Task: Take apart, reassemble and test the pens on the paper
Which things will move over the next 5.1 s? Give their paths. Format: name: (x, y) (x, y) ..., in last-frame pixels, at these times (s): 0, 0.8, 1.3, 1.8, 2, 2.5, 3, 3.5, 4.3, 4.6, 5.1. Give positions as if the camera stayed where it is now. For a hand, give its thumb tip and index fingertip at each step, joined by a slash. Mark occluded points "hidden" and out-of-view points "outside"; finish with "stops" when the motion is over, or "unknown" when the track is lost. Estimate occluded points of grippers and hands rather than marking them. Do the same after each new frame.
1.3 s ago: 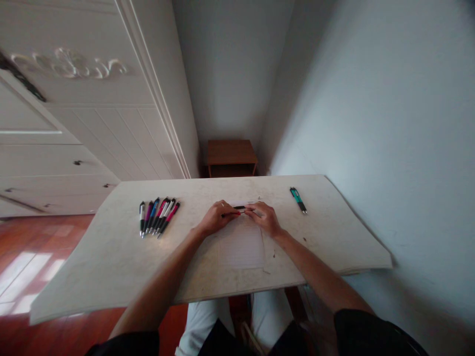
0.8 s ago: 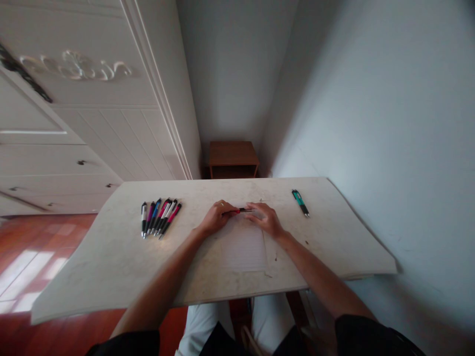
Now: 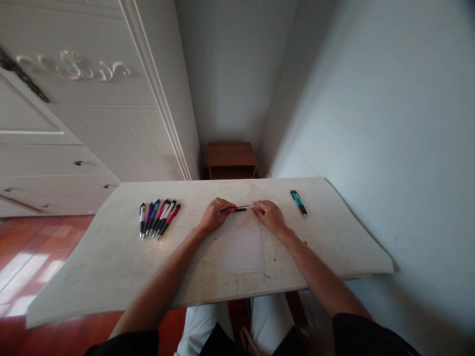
black pen grip: (240, 210) (240, 210) (240, 210) (240, 210) (240, 210) (240, 210) (240, 210) (240, 210) (252, 202) stops
thin pen refill: (246, 206) (243, 205) (243, 207) (243, 207) (244, 207) (242, 205) (241, 203) stops
left hand: (234, 209)/(237, 207) (232, 207)/(235, 206) (233, 208)/(237, 206) (233, 208)/(237, 207) (234, 209)/(238, 208) (236, 212)/(240, 210) (231, 206)/(234, 204) (228, 202)/(231, 201) stops
right hand: (253, 208)/(251, 206) (254, 206)/(251, 203) (253, 208)/(249, 203) (253, 208)/(249, 204) (251, 209)/(247, 205) (248, 213)/(244, 207) (251, 212)/(252, 195) (248, 213)/(244, 198) (258, 205)/(257, 194) stops

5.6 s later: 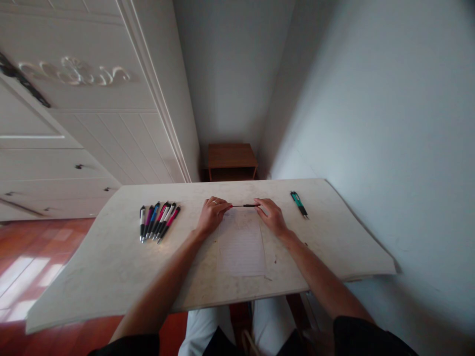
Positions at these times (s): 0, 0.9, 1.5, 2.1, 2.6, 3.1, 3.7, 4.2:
pink pen barrel: (226, 207) (231, 211) (231, 210) (235, 214) (236, 207) (240, 205) stops
left hand: (229, 207)/(233, 206) (235, 212)/(239, 211) (236, 212)/(237, 206) (238, 215)/(241, 207) (232, 204)/(232, 209) (236, 210)/(232, 198) (234, 207)/(233, 205) (232, 203)/(232, 207)
right hand: (257, 207)/(252, 199) (251, 212)/(246, 204) (249, 213)/(248, 203) (250, 211)/(248, 212) (256, 207)/(254, 203) (258, 205)/(257, 207) stops

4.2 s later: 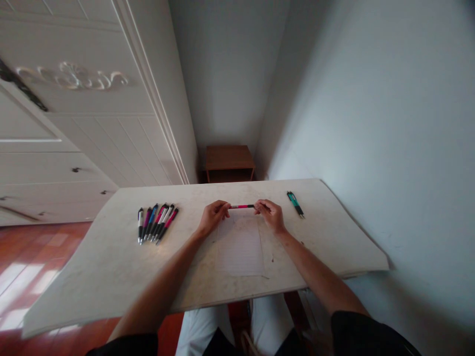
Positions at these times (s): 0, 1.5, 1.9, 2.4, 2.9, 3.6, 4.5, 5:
right hand: (257, 204)/(255, 207) (255, 206)/(255, 207) (255, 205)/(255, 206) (256, 205)/(255, 206) (255, 206)/(255, 206) (253, 207)/(253, 205) (251, 210)/(251, 212) (262, 200)/(259, 193)

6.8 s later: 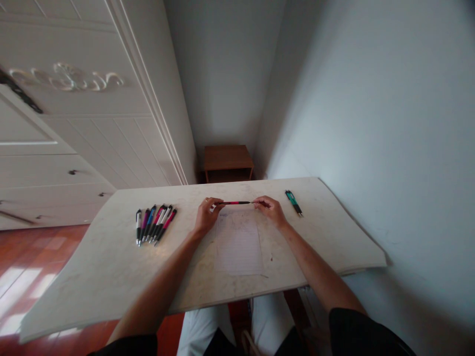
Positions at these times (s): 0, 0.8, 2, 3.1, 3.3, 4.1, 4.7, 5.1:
pink pen barrel: (232, 203) (233, 204) (235, 202) (235, 204) (235, 204) (236, 205) (234, 204) (219, 204)
black pen grip: (244, 203) (245, 204) (249, 202) (249, 203) (248, 203) (250, 204) (247, 205) (228, 215)
silver pen tip: (253, 202) (253, 204) hidden hidden hidden hidden (253, 205) (232, 220)
left hand: (223, 204)/(223, 202) (225, 205)/(225, 204) (227, 206)/(224, 195) (227, 205)/(225, 197) (225, 204)/(227, 205) (226, 205)/(227, 210) (226, 205)/(226, 200) (210, 192)/(215, 196)

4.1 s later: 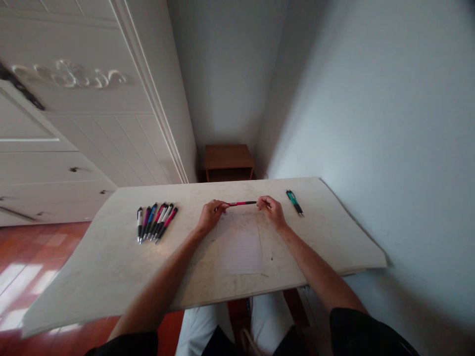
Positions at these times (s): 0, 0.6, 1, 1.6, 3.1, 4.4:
pink pen barrel: (237, 204) (235, 203) (220, 203) (204, 210) (210, 221) (209, 220)
black pen grip: (251, 203) (248, 204) (229, 214) (211, 220) (217, 233) (217, 231)
silver pen tip: hidden (254, 205) (233, 219) (215, 226) (220, 239) (221, 237)
left hand: (227, 204)/(228, 209) (227, 203)/(227, 199) (211, 191)/(216, 195) (196, 192)/(198, 199) (206, 201)/(202, 210) (201, 200)/(200, 211)
right hand: (258, 201)/(258, 205) (255, 204)/(254, 207) (258, 203)/(253, 208) (263, 199)/(260, 207) (267, 196)/(263, 205) (269, 193)/(265, 202)

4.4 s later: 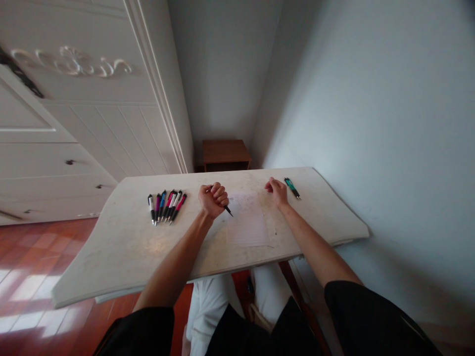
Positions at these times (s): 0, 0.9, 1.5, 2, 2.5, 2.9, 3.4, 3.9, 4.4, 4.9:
pink pen barrel: (220, 201) (223, 204) (230, 200) (252, 209) (269, 211) (274, 207) (270, 206) (275, 207) (258, 207) (243, 208)
black pen grip: (228, 210) (230, 213) (239, 211) (253, 220) (270, 231) (264, 220) (260, 217) (266, 212) (250, 215) (236, 213)
silver pen tip: (232, 215) (233, 218) (243, 215) (253, 226) (270, 239) (261, 226) (255, 221) (251, 220) (246, 218) (233, 214)
left hand: (213, 183)/(212, 193) (216, 185)/(214, 195) (220, 188)/(226, 191) (253, 199)/(255, 194) (252, 217)/(250, 203) (227, 244)/(230, 239) (234, 249)/(237, 238) (238, 255)/(240, 240) stops
right hand: (272, 178)/(267, 187) (271, 177)/(267, 187) (274, 178)/(268, 188) (268, 209)/(262, 202) (270, 213)/(270, 207) (284, 194)/(280, 203) (282, 193)/(273, 202) (281, 193)/(270, 196) (249, 212)/(247, 214) (235, 211)/(232, 215)

